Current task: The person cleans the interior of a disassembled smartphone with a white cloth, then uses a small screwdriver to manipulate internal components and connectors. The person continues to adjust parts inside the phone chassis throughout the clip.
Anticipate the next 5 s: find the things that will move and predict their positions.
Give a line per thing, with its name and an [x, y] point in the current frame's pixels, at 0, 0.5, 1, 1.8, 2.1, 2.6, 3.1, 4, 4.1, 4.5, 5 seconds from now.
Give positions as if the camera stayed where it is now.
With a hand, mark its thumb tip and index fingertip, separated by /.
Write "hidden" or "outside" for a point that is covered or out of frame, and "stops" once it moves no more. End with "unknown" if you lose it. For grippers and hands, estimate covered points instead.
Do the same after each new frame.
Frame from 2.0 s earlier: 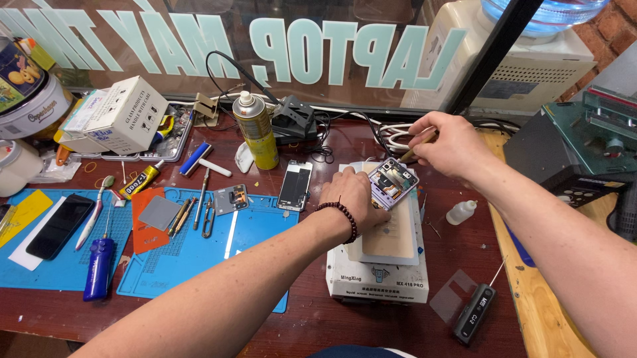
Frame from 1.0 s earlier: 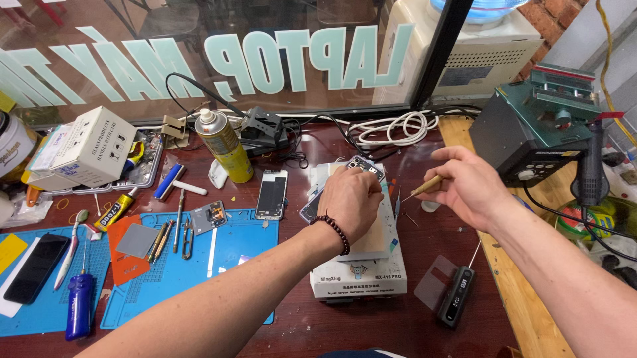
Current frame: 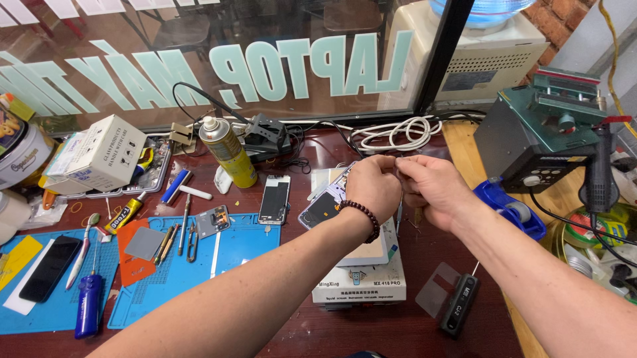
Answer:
brass precision screwdriver: hidden hidden hidden [482, 146] [405, 144] [246, 234] [258, 242] [278, 257] [280, 259] [296, 228] [292, 221]
left hand: [391, 172]/[396, 163] [312, 179]/[314, 167] [305, 192]/[307, 182] [376, 166]/[379, 172] [375, 138]/[397, 164] [246, 205]/[248, 206] [187, 243]/[186, 244] [285, 225]/[281, 231] [299, 220]/[297, 227] [313, 190]/[307, 203] [306, 193]/[303, 196]
right hand: [400, 162]/[401, 170] [389, 207]/[392, 205] [392, 208]/[391, 207] [505, 111]/[485, 120] [414, 131]/[405, 125] [352, 150]/[347, 151] [347, 160]/[341, 161] [414, 152]/[408, 155] [422, 167]/[420, 174] [418, 214]/[416, 217] [428, 206]/[426, 208]

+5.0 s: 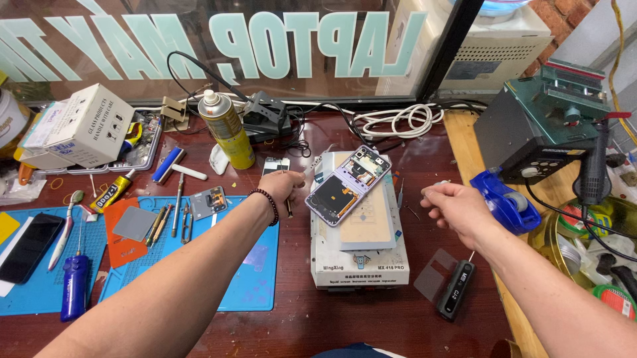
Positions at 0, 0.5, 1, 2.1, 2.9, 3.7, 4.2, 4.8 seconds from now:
brass precision screwdriver: [289, 205] [291, 177] [270, 163] hidden hidden hidden hidden hidden
silver metal tweezers: hidden [338, 123] [324, 165] [392, 172] [393, 174] [387, 167] [396, 164] [413, 184]
left hand: [304, 177]/[300, 180] [313, 145]/[311, 150] [306, 155]/[302, 160] [346, 187]/[325, 168] [364, 216]/[338, 191] stops
right hand: [426, 194]/[423, 196] [356, 106]/[350, 119] [325, 173]/[316, 169] [392, 177]/[393, 163] [389, 178]/[387, 166] [391, 174]/[386, 166] [397, 168]/[390, 160] [401, 167]/[395, 162]

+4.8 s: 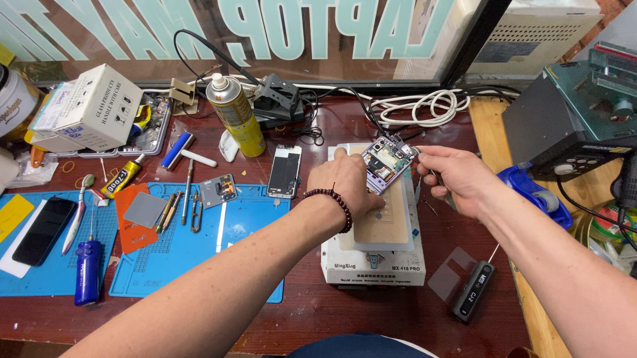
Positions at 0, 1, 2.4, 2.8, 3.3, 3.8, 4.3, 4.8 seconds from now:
silver metal tweezers: [434, 175] [427, 142] [494, 169] [478, 211] [423, 208] [423, 214] [417, 213] [425, 212]
small black phone cover plate: hidden [402, 151] [461, 165] [453, 215] hidden hidden hidden hidden
right hand: [422, 157]/[415, 151] [416, 146]/[415, 154] [473, 177]/[473, 167] [462, 220]/[463, 216] [421, 220]/[426, 209] [426, 219]/[421, 211] [424, 218]/[418, 211] [432, 219]/[427, 211]

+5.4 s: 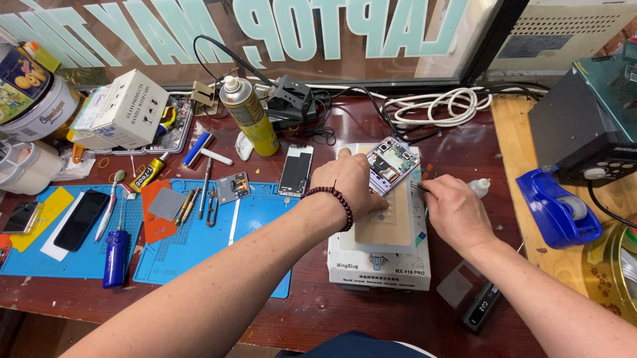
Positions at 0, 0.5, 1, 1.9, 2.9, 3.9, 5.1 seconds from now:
brass precision screwdriver: hidden hidden [322, 173] [354, 216] [330, 177] [502, 164] [447, 145]
silver metal tweezers: [422, 189] [451, 165] [473, 156] [391, 193] [327, 193] [353, 130] [363, 139]
opened lavender smartphone: [380, 177] [379, 178] [372, 181] stops
left hand: [385, 210]/[359, 178] [387, 207]/[358, 172] [352, 173]/[348, 180] [370, 172]/[385, 189] [322, 144]/[327, 134] [319, 128]/[325, 128] [392, 184]/[362, 162]
right hand: [427, 193]/[422, 185] [450, 174]/[449, 169] [468, 162]/[463, 167] [400, 189]/[401, 178] [333, 191]/[335, 173] [548, 143]/[522, 154] [441, 149]/[453, 116]

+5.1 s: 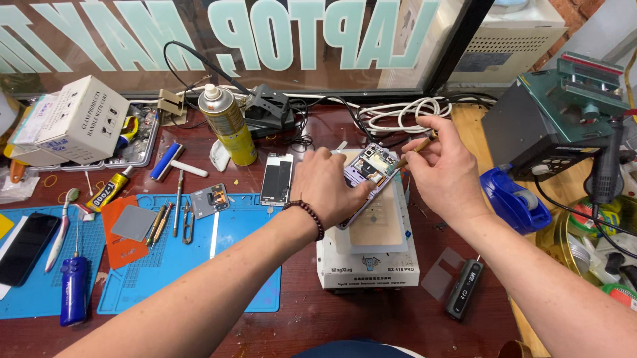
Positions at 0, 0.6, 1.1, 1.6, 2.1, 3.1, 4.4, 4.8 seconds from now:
brass precision screwdriver: [416, 149] [414, 150] [391, 143] [388, 144] [396, 142] [399, 145] [409, 209] [409, 210]
left hand: [369, 186]/[339, 167] [376, 200]/[346, 182] stops
right hand: [411, 153]/[420, 123] [407, 156]/[416, 126] [387, 153]/[390, 140] [383, 151]/[378, 142] [394, 147]/[385, 137] [396, 150]/[395, 143] [417, 214]/[419, 208] [417, 221]/[402, 196]

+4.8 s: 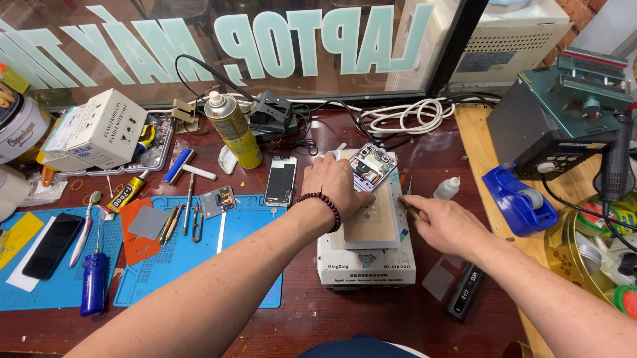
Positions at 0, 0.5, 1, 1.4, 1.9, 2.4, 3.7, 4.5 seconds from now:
brass precision screwdriver: [414, 211] [425, 165] [428, 169] [441, 164] [459, 156] [404, 205] hidden [439, 178]
silver metal tweezers: [340, 147] [340, 147] [340, 147] [340, 147] [319, 135] [379, 198] [395, 179] [410, 173]
left hand: [371, 201]/[344, 181] [372, 200]/[345, 180] [379, 177]/[350, 157] [325, 158]/[314, 162] [308, 148]/[306, 151] [366, 196]/[367, 192] [372, 208]/[347, 184] [371, 207]/[346, 185]
right hand: [422, 222]/[407, 197] [408, 175]/[414, 171] [416, 150]/[416, 140] [426, 137]/[415, 145] [438, 152]/[431, 152] [381, 214]/[380, 190] [402, 190]/[398, 173] [419, 181]/[408, 171]

